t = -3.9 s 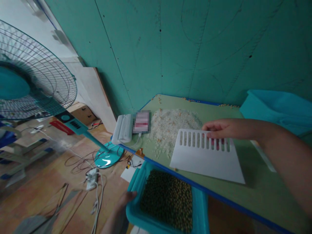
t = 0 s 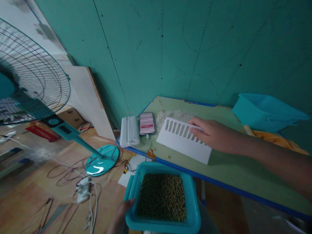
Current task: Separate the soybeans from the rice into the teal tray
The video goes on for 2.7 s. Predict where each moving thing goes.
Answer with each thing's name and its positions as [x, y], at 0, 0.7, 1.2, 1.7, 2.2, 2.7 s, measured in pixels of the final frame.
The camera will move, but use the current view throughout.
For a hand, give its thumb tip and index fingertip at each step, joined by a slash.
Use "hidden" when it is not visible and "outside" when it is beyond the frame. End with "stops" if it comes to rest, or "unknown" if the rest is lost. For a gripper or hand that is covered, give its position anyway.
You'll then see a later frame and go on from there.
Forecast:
white slotted plastic scraper: [185, 140] [185, 141] [187, 143] [186, 144] [181, 146] [179, 146]
right hand: [191, 130]/[190, 133] [191, 131]/[191, 134] [192, 132]/[191, 135] [191, 133]/[190, 137] [187, 136]/[187, 140] [184, 137]/[183, 140]

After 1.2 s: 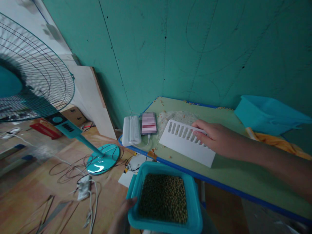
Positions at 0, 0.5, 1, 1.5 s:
white slotted plastic scraper: [188, 143] [187, 144] [183, 146] [181, 146]
right hand: [194, 132]/[192, 135] [193, 134]/[191, 137] [189, 136]/[189, 140] [186, 137]/[185, 141]

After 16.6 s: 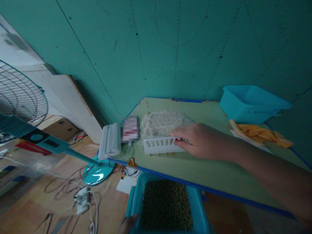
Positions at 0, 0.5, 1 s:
white slotted plastic scraper: [167, 145] [165, 149] [162, 164]
right hand: [175, 142]/[173, 143] [175, 146]/[175, 149] [178, 165]/[178, 169]

